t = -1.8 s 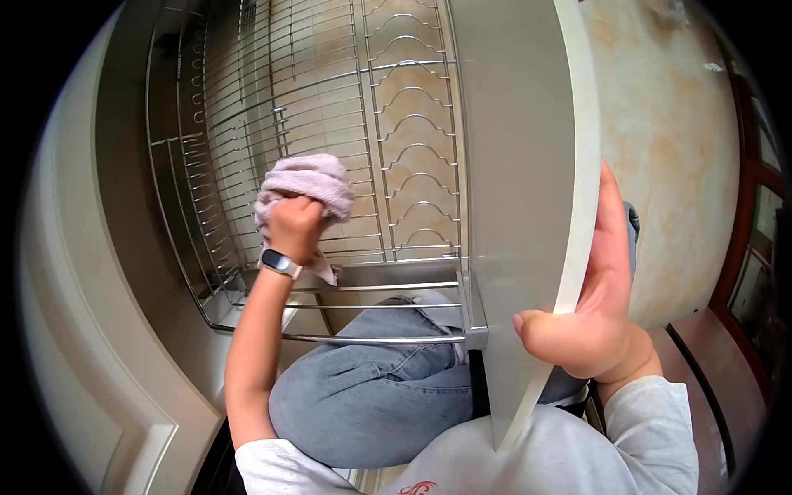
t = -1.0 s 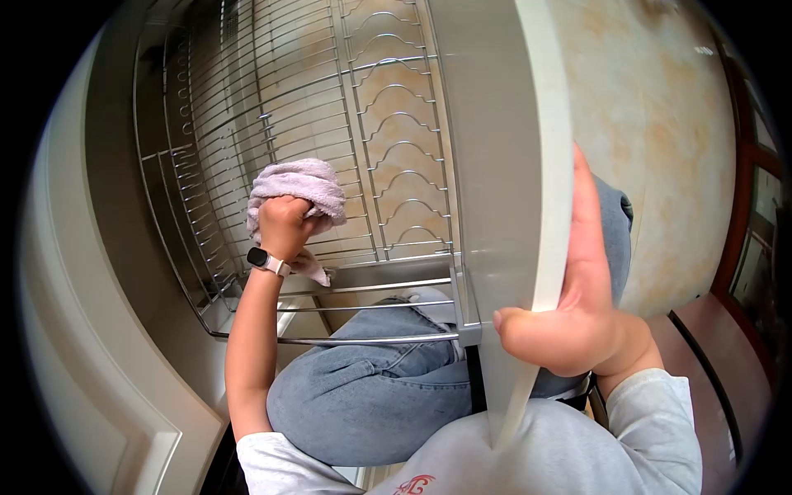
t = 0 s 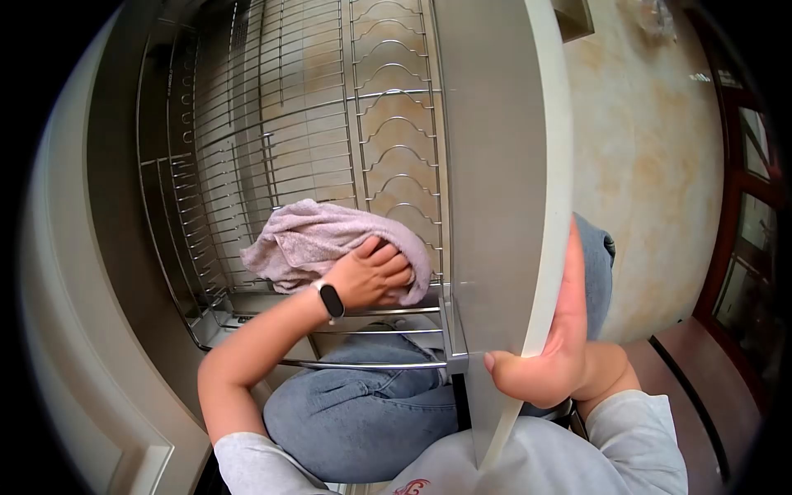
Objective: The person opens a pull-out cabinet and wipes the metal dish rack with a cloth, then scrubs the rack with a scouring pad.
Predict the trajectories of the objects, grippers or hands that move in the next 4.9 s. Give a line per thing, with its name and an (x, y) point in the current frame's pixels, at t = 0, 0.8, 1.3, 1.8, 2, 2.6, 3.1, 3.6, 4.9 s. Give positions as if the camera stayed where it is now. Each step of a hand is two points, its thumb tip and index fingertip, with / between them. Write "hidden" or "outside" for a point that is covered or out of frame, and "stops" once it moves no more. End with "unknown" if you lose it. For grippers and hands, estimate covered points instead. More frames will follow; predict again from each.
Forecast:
pink cloth: (328, 243) (300, 215) (400, 176) (358, 189) (375, 243) (267, 276) (271, 263) (269, 244) (271, 287)
left hand: (397, 295)/(405, 269) (332, 233)/(324, 190) (427, 84)/(424, 72) (432, 223)/(422, 210) (418, 310)/(417, 296) (255, 276)/(230, 265) (253, 241)/(238, 229) (250, 225)/(245, 206) (239, 291)/(232, 285)
right hand: (499, 351)/(539, 185) (496, 356)/(541, 190) (493, 349)/(537, 174) (495, 346)/(519, 186) (492, 351)/(520, 183) (492, 356)/(524, 183) (486, 353)/(531, 195) (490, 357)/(529, 183) (486, 357)/(523, 181)

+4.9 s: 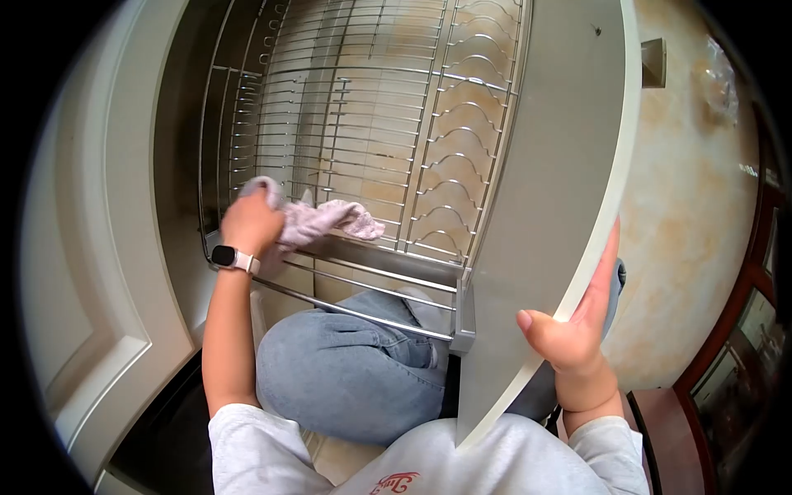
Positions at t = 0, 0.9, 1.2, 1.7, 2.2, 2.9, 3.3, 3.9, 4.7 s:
pink cloth: (306, 219) (342, 233) (417, 243) (381, 154) (424, 228) (273, 257) (290, 308) hidden hidden
left hand: (274, 213)/(268, 205) (336, 228)/(326, 234) (415, 239)/(424, 246) (351, 137)/(396, 128) (419, 282)/(449, 264) (301, 292)/(257, 241) (312, 330)/(263, 293) unknown
right hand: (534, 310)/(589, 182) (524, 308)/(580, 187) (537, 298)/(573, 186) (537, 305)/(574, 180) (531, 303)/(570, 182) (537, 321)/(595, 191) (528, 310)/(581, 182) (517, 284)/(579, 230) outside/(565, 482)

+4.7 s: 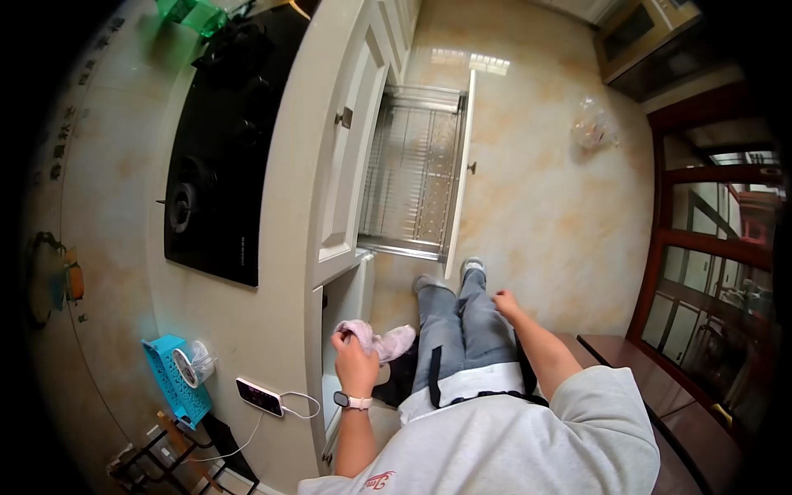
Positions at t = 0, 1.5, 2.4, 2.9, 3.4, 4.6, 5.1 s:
pink cloth: (375, 340) (503, 178) (411, 195) (406, 217) (419, 203) (411, 211) (414, 209)
left hand: (372, 349)/(359, 332) (438, 188)/(446, 192) (406, 229)/(405, 216) (378, 247)/(372, 251) (412, 199)/(413, 191) (400, 202)/(404, 200) (408, 204)/(412, 201)
right hand: (491, 298)/(494, 293) (541, 196)/(526, 185) (405, 220)/(405, 218) (469, 187)/(473, 177) (477, 206)/(485, 204) (458, 214)/(468, 190) (460, 214)/(470, 190)

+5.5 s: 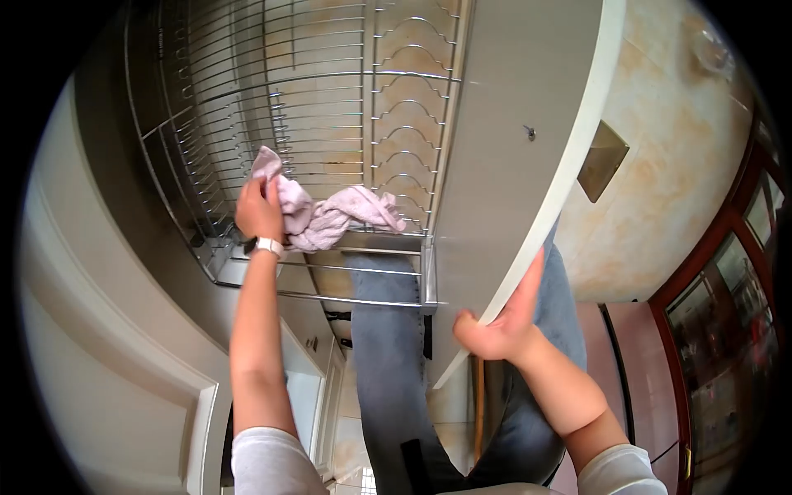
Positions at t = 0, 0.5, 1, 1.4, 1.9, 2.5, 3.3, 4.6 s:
pink cloth: (318, 210) (323, 207) (228, 144) stops
left hand: (288, 180)/(273, 175) (318, 236)/(303, 214) (277, 300)/(241, 263) outside unknown
right hand: (468, 310)/(518, 216) (469, 300)/(514, 204) (594, 421)/(600, 405) (610, 455)/(599, 455) (704, 390)/(696, 387) unknown

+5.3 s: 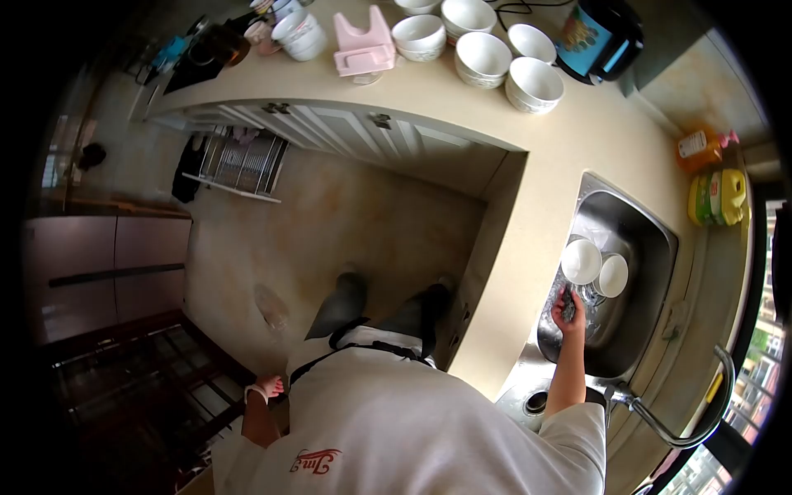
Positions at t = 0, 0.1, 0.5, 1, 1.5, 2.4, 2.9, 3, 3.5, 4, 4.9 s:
dark steel scouring pad: (568, 306) (559, 320) (586, 344) (503, 205) (336, 186) (217, 166) (221, 152) (224, 152) (228, 159) stops
left hand: (278, 374)/(280, 383) (280, 368)/(283, 377) (275, 355)/(277, 361) (250, 363)/(253, 366) (202, 308)/(206, 311) (161, 229)/(162, 228) (190, 182)/(192, 173) (195, 184)/(197, 178) stops
right hand: (570, 292)/(562, 290) (573, 302)/(566, 301) (594, 330)/(592, 334) (517, 205)/(505, 190) (340, 175)/(337, 177) (215, 169)/(219, 164) (220, 155)/(221, 151) (223, 155)/(224, 151) (228, 161)/(229, 159) stops

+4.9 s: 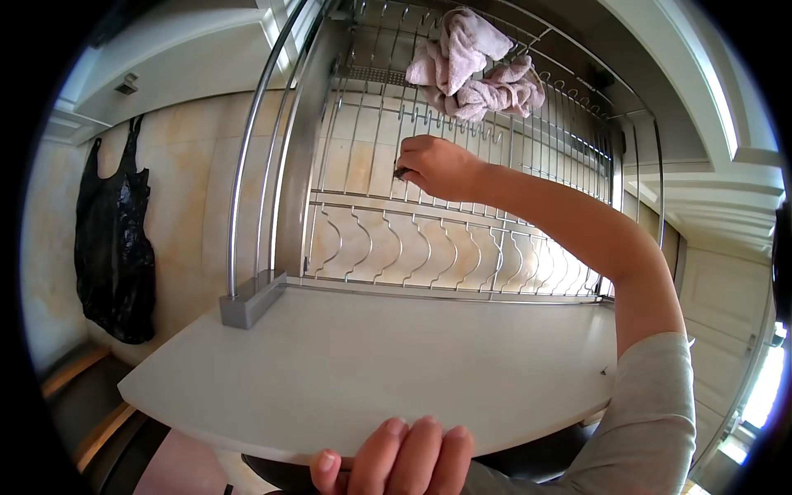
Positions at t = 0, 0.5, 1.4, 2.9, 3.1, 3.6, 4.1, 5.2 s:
dark steel scouring pad: (402, 171) (407, 148) (409, 133) (409, 138) (410, 147) (418, 124) (409, 146) (407, 147)
left hand: (435, 432)/(451, 428) (434, 436)/(451, 429) (436, 436)/(452, 429) (440, 436)/(457, 426) (443, 436)/(457, 428) (444, 431)/(457, 427) (445, 437)/(456, 429) (339, 436)/(282, 414)
right hand: (408, 181)/(408, 175) (413, 164)/(406, 157) (415, 145)/(409, 142) (414, 149)/(405, 141) (414, 154)/(402, 147) (422, 134)/(419, 121) (417, 151)/(414, 144) (415, 152)/(410, 147)

